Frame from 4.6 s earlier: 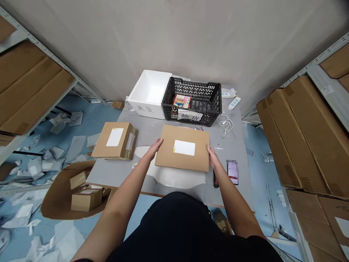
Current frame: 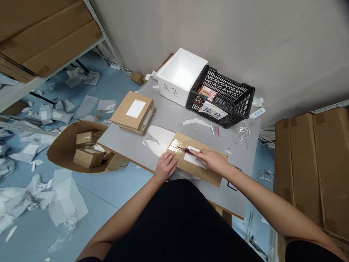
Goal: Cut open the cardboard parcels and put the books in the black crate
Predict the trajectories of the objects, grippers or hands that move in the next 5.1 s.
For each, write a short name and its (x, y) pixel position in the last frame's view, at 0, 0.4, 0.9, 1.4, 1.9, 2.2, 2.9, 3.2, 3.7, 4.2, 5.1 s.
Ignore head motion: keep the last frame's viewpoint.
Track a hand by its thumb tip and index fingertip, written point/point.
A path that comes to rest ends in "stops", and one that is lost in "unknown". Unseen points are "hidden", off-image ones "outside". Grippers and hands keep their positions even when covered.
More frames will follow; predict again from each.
long taped cardboard box with white labels: (197, 159) (197, 159) (196, 159) (196, 157) (197, 158) (197, 158) (198, 160) (198, 160) (198, 159) (198, 160) (204, 153)
red and black utility knife: (190, 151) (186, 151) (194, 157) (216, 166) (235, 180) (239, 183) (233, 181) (232, 184) (232, 190) (234, 199) (220, 132)
left hand: (174, 165)/(179, 159) (174, 165)/(179, 159) (174, 164)/(179, 159) (174, 164)/(180, 159) (174, 164)/(180, 160) (174, 164)/(180, 160) (192, 174)/(201, 155) (191, 179)/(202, 161) (192, 175)/(202, 158) (194, 171)/(200, 154) (191, 163)/(189, 154)
right hand: (199, 158)/(190, 150) (196, 157)/(184, 149) (209, 163)/(194, 155) (234, 175)/(215, 165) (254, 191)/(235, 178) (259, 198)/(240, 182) (236, 189)/(234, 179) (236, 191)/(232, 180) (236, 197)/(231, 185) (238, 204)/(232, 194) (221, 134)/(218, 133)

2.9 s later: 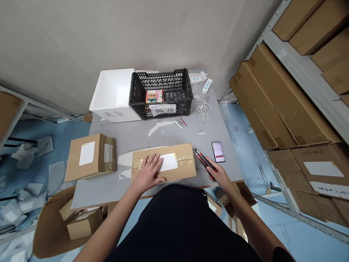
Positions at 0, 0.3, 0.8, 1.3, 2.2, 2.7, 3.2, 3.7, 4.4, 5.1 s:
long taped cardboard box with white labels: (164, 164) (164, 164) (164, 164) (165, 164) (165, 154) (168, 153) (166, 159) stops
red and black utility knife: (204, 161) (204, 165) (206, 171) (211, 177) (168, 127) (201, 160) (201, 143) (205, 159) (206, 161) (206, 174)
left hand: (165, 180)/(164, 159) (166, 186)/(167, 162) (167, 181)/(166, 160) (165, 176)/(163, 157) (158, 171)/(155, 164) (151, 142)/(144, 132) (153, 171)/(146, 157) (163, 176)/(162, 158) stops
right hand: (207, 167)/(206, 157) (208, 169)/(206, 160) (210, 175)/(206, 165) (214, 180)/(210, 172) (167, 130)/(168, 129) (202, 164)/(201, 161) (201, 148)/(200, 147) (207, 163)/(206, 154) (210, 165)/(207, 156) (208, 176)/(205, 165)

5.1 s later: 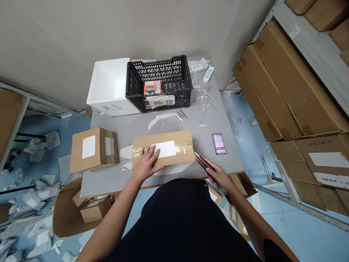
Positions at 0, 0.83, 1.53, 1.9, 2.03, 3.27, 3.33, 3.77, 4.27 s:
red and black utility knife: (206, 166) (201, 150) (197, 137) (201, 149) (201, 149) (201, 149) (201, 149) (201, 149) hidden
left hand: (162, 166)/(160, 150) (161, 167)/(161, 153) (159, 166)/(160, 156) (159, 166)/(160, 157) (160, 167)/(160, 157) (153, 171)/(156, 169) (153, 176)/(158, 172) (161, 190)/(164, 177) (150, 164)/(148, 166)

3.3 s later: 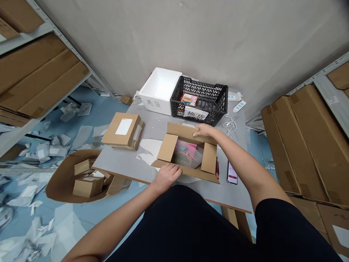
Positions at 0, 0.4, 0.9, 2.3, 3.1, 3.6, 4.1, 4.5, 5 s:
pink children's book: (187, 152) (187, 152) (187, 152) (183, 152) (181, 153) (181, 149) (197, 138) (203, 149) (203, 153)
translucent white foam wrapping sheet: (190, 157) (190, 157) (190, 157) (186, 157) (182, 156) (181, 153) (196, 153) (195, 157) (198, 160)
left hand: (177, 173)/(181, 171) (178, 189)/(183, 179) (177, 161)/(173, 162) (176, 165)/(177, 156) (173, 165)/(176, 157) (175, 161)/(173, 163) unknown
right hand: (194, 136)/(195, 133) (193, 130)/(192, 124) (199, 167)/(204, 168) (193, 155)/(198, 151) (185, 151)/(187, 151) (192, 149)/(190, 148) (214, 155)/(215, 149) (219, 171)/(217, 159) (223, 170)/(224, 159)

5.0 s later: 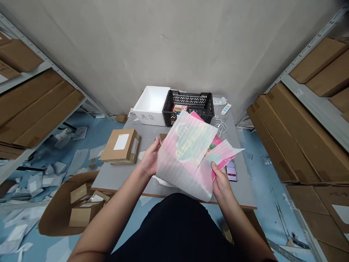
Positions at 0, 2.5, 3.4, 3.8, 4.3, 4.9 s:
pink children's book: (194, 151) (189, 159) (189, 169) (192, 163) (191, 155) (190, 149)
translucent white foam wrapping sheet: (190, 156) outside hidden hidden hidden hidden
left hand: (161, 138)/(178, 145) (181, 161)/(181, 146) (180, 161)/(182, 153) (179, 149)/(181, 141) (175, 151)/(177, 144) (189, 157)/(182, 141)
right hand: (213, 162)/(214, 154) outside (241, 208)/(239, 196) (210, 168)/(206, 163) (207, 153)/(205, 147) (204, 148)/(192, 142)

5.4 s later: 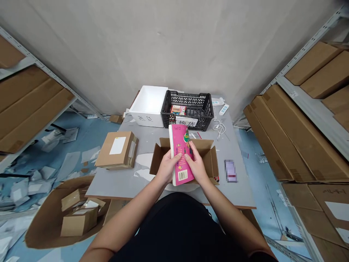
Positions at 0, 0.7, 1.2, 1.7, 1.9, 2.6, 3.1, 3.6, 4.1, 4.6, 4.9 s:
long taped cardboard box with white labels: (184, 160) (184, 160) (184, 160) (184, 160) (184, 160) (184, 160) (184, 160) (184, 160) (184, 160) (185, 169) (182, 186)
pink children's book: (182, 154) (191, 148) (187, 150) (184, 152) (187, 151) (185, 138) (179, 104) (179, 111) stops
left hand: (182, 154)/(182, 148) (182, 157)/(175, 144) (177, 151)/(176, 143) (169, 148)/(170, 141) (174, 154)/(175, 148) (171, 139)/(172, 133) (168, 106)/(169, 104) (168, 106)/(166, 106) (157, 140)/(153, 136) (157, 164)/(157, 162) (151, 167)/(153, 161)
right hand: (187, 154)/(190, 141) (198, 151)/(196, 141) (184, 158)/(185, 145) (199, 152)/(193, 148) (202, 150)/(197, 147) (195, 134)/(194, 131) (185, 104)/(186, 101) (187, 110)/(187, 108) (217, 138)/(219, 134) (215, 175)/(213, 168) (221, 209)/(218, 201)

